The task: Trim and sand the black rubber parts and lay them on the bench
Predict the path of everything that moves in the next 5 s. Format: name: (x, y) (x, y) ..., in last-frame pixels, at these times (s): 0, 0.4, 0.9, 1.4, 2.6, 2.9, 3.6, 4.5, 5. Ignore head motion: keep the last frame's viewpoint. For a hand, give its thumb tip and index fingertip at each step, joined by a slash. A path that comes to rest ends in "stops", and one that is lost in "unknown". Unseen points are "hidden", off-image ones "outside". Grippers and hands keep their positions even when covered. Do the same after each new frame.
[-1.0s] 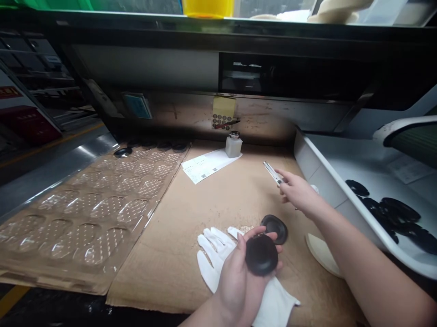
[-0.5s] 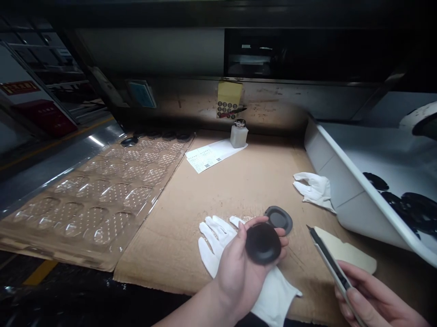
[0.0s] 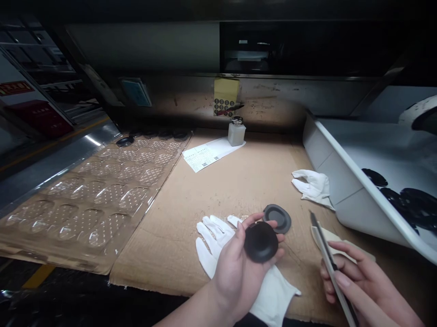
black rubber part: (261, 242) (256, 239) (256, 237) (257, 237) (263, 246) (272, 195) (269, 187) stops
black rubber part: (277, 218) (277, 218) (277, 218) (277, 218) (277, 218) (277, 218) (278, 221) (262, 245) (264, 244)
metal utility knife: (284, 222) (287, 259) (276, 253) (274, 253) (316, 254) (325, 261) stops
cream half-round sanding pad: (339, 243) (339, 243) (339, 243) (339, 243) (339, 243) hidden hidden (288, 279) (289, 271)
left hand: (241, 223)/(261, 218) (235, 221)/(252, 218) (239, 222)/(251, 215) (240, 222)/(252, 216) (243, 224)/(270, 223) (248, 226)/(267, 233) (246, 225)/(258, 231) (242, 225)/(263, 221) (245, 225)/(264, 225)

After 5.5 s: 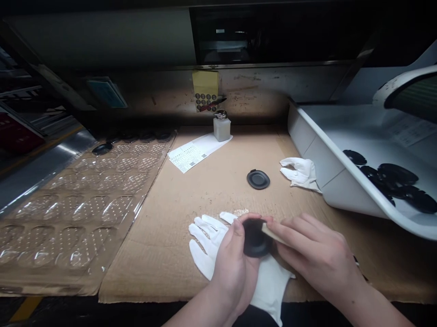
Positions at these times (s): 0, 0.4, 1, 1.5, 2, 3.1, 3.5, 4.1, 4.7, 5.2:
cream half-round sanding pad: (283, 239) (281, 236) (290, 259) (285, 267) (305, 250) (261, 233) (258, 232) (251, 225) (264, 268) (264, 257)
left hand: (238, 221)/(257, 218) (238, 221)/(258, 219) (235, 220)/(255, 218) (234, 220)/(256, 216) (237, 221)/(258, 219) (235, 220)/(258, 216) (234, 220)/(258, 218) (229, 219)/(260, 220) stops
right hand: (282, 235)/(268, 226) (282, 235)/(266, 225) (292, 260)/(275, 250) (281, 266)/(266, 256) (298, 255)/(284, 242) (263, 241)/(255, 227) (258, 235)/(251, 223) (255, 239)/(246, 227) (273, 272)/(257, 260) (262, 251)/(255, 240)

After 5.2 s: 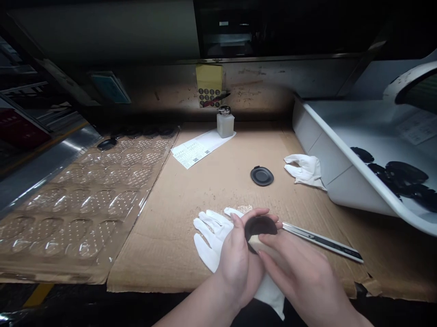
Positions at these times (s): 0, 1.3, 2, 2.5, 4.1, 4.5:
black rubber part: (260, 233) (261, 237) (265, 235) (265, 235) (288, 262) (285, 264)
metal utility knife: (321, 242) (321, 242) (321, 242) hidden (407, 294) (426, 304)
cream half-round sanding pad: (268, 251) (317, 251) (275, 258) (289, 213) (327, 213) (327, 213)
left hand: (234, 214)/(265, 213) (233, 213)/(265, 212) (246, 216)/(269, 213) (244, 214)/(264, 210) (312, 293)/(306, 234) (308, 292)/(306, 237)
right hand: (265, 246)/(258, 235) (311, 260)/(303, 244) (290, 268)/(276, 247) (297, 222)/(288, 208) (402, 297)/(367, 266) (403, 302)/(359, 269)

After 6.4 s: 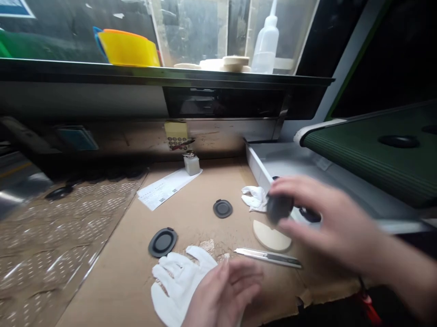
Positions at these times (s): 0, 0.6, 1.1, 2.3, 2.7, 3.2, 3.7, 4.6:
black rubber part: (279, 205) (219, 267) (218, 264) (220, 267) (220, 269) (216, 267) (218, 269) (217, 271)
cream half-round sanding pad: (271, 237) (262, 236) (232, 256) (233, 291) (246, 276) (217, 293) (220, 295) (239, 267)
right hand: (279, 217)/(270, 192) (260, 238)/(257, 224) (240, 263)/(226, 254) (244, 291)/(228, 282) (255, 279)/(239, 270) (230, 295)/(215, 289) (228, 297)/(214, 290) (236, 268)/(231, 253)

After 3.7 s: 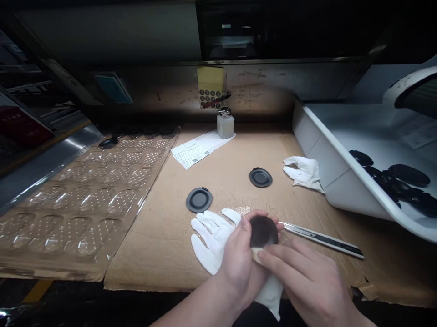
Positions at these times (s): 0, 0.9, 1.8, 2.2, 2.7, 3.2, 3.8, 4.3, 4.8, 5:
cream half-round sanding pad: (265, 260) (294, 240) (256, 243) (255, 241) (282, 252) (270, 249) (257, 244) (299, 257) (323, 260) (289, 251)
left hand: (243, 215)/(262, 216) (237, 215)/(266, 216) (235, 215)/(266, 218) (237, 215)/(268, 218) (235, 215)/(266, 212) (237, 215)/(267, 214) (236, 214)/(271, 219) (236, 214)/(270, 214) (237, 219)/(274, 217) (245, 219)/(274, 217)
right hand: (277, 265)/(261, 254) (289, 239)/(286, 223) (259, 243)/(248, 229) (261, 242)/(249, 232) (284, 257)/(270, 249) (269, 249)/(261, 238) (262, 243)/(252, 229) (301, 265)/(293, 251) (314, 262)/(313, 246) (298, 261)/(285, 246)

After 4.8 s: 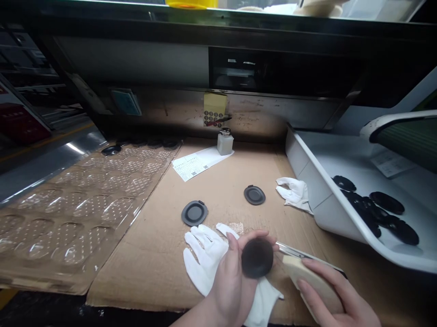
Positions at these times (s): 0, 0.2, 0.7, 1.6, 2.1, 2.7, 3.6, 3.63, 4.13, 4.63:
black rubber part: (257, 257) (257, 257) (256, 251) (261, 259) (259, 256) (270, 268) (286, 281) (286, 281) (285, 281) (283, 278)
metal utility knife: (309, 259) (309, 259) (309, 259) (309, 259) (309, 259) (349, 274) (398, 313) (399, 314) (405, 313) (391, 302)
cream half-round sanding pad: (312, 282) (279, 271) (275, 269) (270, 248) (307, 229) (303, 230) stops
left hand: (231, 234)/(265, 235) (239, 235)/(265, 234) (241, 234)/(262, 235) (246, 234)/(266, 237) (241, 234)/(261, 233) (284, 285)/(275, 239) (307, 310)/(296, 254) (307, 310)/(296, 254) (307, 308)/(297, 253) (304, 302)/(291, 252)
right hand: (301, 282)/(301, 266) (286, 280)/(274, 263) (280, 278)/(267, 259) (281, 252)/(266, 246) (308, 243)/(300, 228) (335, 268)/(322, 247) (363, 313)/(333, 287) (364, 313)/(333, 287) (360, 312)/(333, 294) (362, 293)/(334, 270)

